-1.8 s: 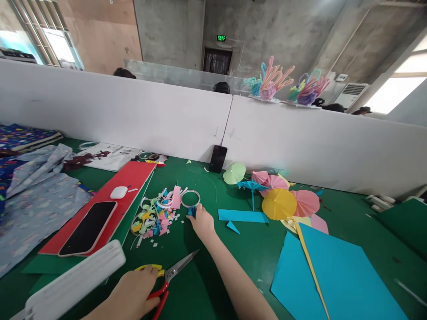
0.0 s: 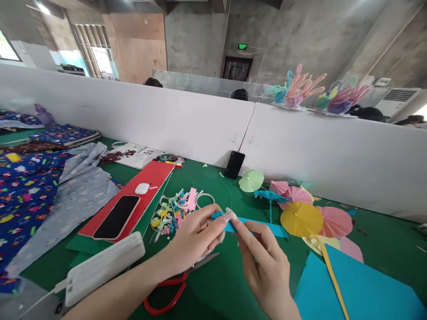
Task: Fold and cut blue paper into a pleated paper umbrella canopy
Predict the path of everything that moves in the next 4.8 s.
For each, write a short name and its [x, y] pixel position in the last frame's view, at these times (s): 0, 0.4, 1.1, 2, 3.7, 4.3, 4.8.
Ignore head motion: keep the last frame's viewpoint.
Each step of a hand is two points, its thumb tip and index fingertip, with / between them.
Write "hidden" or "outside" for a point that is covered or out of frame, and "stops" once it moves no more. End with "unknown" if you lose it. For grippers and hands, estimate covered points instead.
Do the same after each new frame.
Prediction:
red and yellow handled scissors: [183, 276] [183, 276] [183, 276] [183, 276] [203, 179] [189, 175] [167, 167]
folded blue pleated paper: hidden hidden hidden hidden [186, 225] [149, 230] [161, 167]
left hand: [231, 215]/[218, 233] [231, 224]/[214, 241] [228, 231]/[212, 240] [223, 213]/[207, 226] [214, 189]/[222, 187] [202, 176]/[211, 182] [183, 170]/[189, 168]
right hand: [243, 239]/[232, 218] [240, 243]/[226, 235] [224, 243]/[220, 248] [215, 236]/[215, 239] [187, 250]/[187, 250] [150, 254]/[152, 241] [195, 214]/[193, 218]

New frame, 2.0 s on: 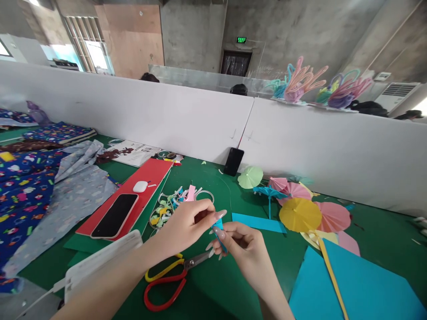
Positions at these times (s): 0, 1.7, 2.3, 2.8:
red and yellow handled scissors: [182, 268] [201, 177] [186, 173] [164, 165]
folded blue pleated paper: [218, 227] [183, 246] [154, 244] [200, 202]
left hand: [222, 210]/[205, 224] [212, 187]/[221, 184] [200, 174]/[209, 180] [180, 168]/[187, 165]
right hand: [214, 235]/[213, 238] [185, 249]/[185, 248] [148, 254]/[150, 240] [193, 212]/[191, 217]

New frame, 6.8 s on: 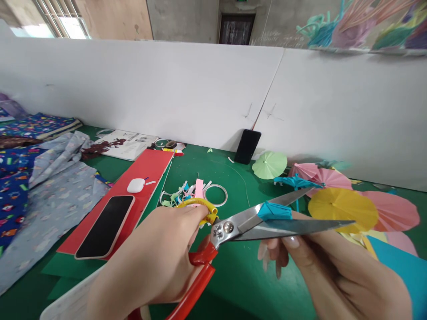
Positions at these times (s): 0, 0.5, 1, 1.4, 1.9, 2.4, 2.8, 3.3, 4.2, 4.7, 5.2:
red and yellow handled scissors: [217, 236] [216, 235] [217, 231] [219, 227] [215, 233] [183, 262] [176, 252] [193, 255] [185, 233] [162, 233] [212, 271]
folded blue pleated paper: [275, 212] [271, 210] [270, 209] [273, 208] [245, 203] [206, 224] [214, 222] [263, 249] [213, 190] [201, 193] [211, 216]
left hand: [190, 250]/[193, 242] [196, 235]/[194, 243] [192, 233]/[196, 241] [205, 230]/[204, 234] [218, 232]/[206, 247] [199, 252]/[184, 297] [188, 240]/[183, 275] [203, 240]/[201, 289] [188, 217]/[186, 261] [169, 218]/[171, 244] unknown
right hand: [278, 230]/[271, 250] [276, 227]/[270, 250] [274, 226]/[266, 247] [280, 227]/[275, 254] [253, 212]/[250, 231] [202, 228]/[207, 238] [207, 223]/[209, 231] [268, 262]/[253, 260] [201, 177]/[194, 176] [194, 180]/[190, 179] [213, 213]/[204, 218]

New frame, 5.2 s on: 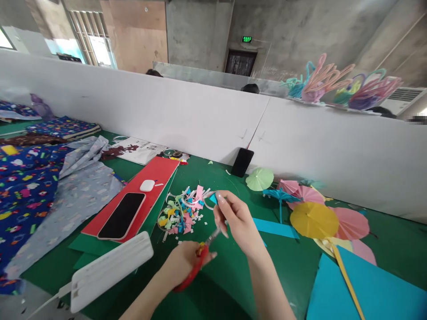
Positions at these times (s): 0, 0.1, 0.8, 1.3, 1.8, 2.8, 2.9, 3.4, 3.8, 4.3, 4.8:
red and yellow handled scissors: [207, 256] [213, 263] [222, 263] [222, 263] [222, 263] [222, 263] [222, 263] [222, 263] [217, 262] [217, 263] [220, 260]
folded blue pleated paper: [215, 198] [220, 201] [251, 223] [252, 220] [254, 218] [266, 228] [265, 228] [281, 220] [289, 218] [341, 231] [351, 261]
right hand: [216, 195]/[210, 201] [223, 203]/[213, 202] [251, 226]/[237, 207] [253, 225]/[239, 224] [261, 221]/[253, 233] [261, 243]/[259, 243] [260, 244]/[256, 241] [274, 231]/[266, 231] [284, 228]/[279, 232] [335, 246]/[329, 260] [332, 255]/[285, 264]

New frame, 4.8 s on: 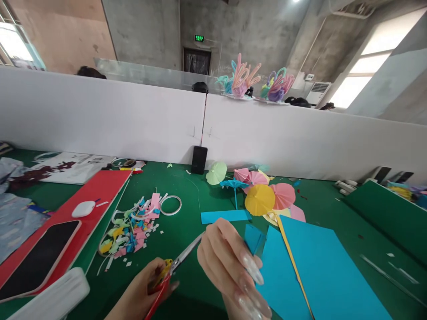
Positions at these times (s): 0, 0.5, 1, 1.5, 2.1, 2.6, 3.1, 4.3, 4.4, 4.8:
red and yellow handled scissors: [169, 271] [138, 206] [147, 200] [155, 192] [161, 212] [171, 218] [173, 218] [181, 220] stops
folded blue pleated paper: [254, 238] [150, 272] [143, 266] [141, 259] [200, 190] [194, 194] [193, 194] [203, 190] stops
left hand: [170, 284]/[165, 280] [144, 217]/[165, 201] [172, 201]/[178, 190] [166, 189]/[169, 187] [152, 221]/[156, 218] [159, 226]/[160, 226] [160, 232]/[161, 228] [167, 236]/[167, 240] [169, 237]/[171, 242] [171, 238]/[176, 247]
right hand: [233, 240]/[212, 257] [148, 281]/[137, 286] [153, 268]/[136, 279] [141, 267]/[133, 268] [195, 198]/[187, 199] [191, 205]/[181, 206] [189, 208]/[180, 211] [201, 197]/[196, 214] [200, 197]/[194, 213] [198, 198]/[191, 206]

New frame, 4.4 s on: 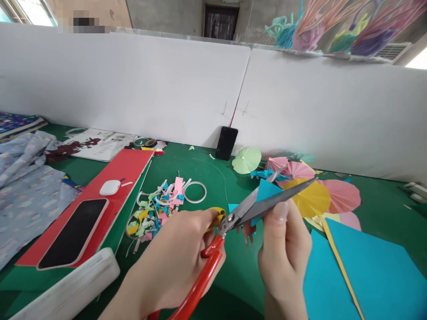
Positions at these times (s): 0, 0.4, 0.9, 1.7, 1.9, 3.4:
red and yellow handled scissors: [225, 226] [227, 231] [232, 230] [242, 234] [243, 235] [248, 237]
folded blue pleated paper: [268, 191] [272, 192] [279, 195] [289, 196] [291, 197] [295, 198]
left hand: [207, 245]/[212, 255] [212, 250]/[222, 266] [210, 247]/[217, 250] [222, 251]/[232, 249] [226, 251]/[232, 253] [224, 259]/[231, 258]
right hand: [266, 205]/[253, 226] [270, 210]/[252, 217] [272, 204]/[257, 222] [281, 206]/[267, 234] [282, 209]/[270, 233] [289, 215]/[276, 235]

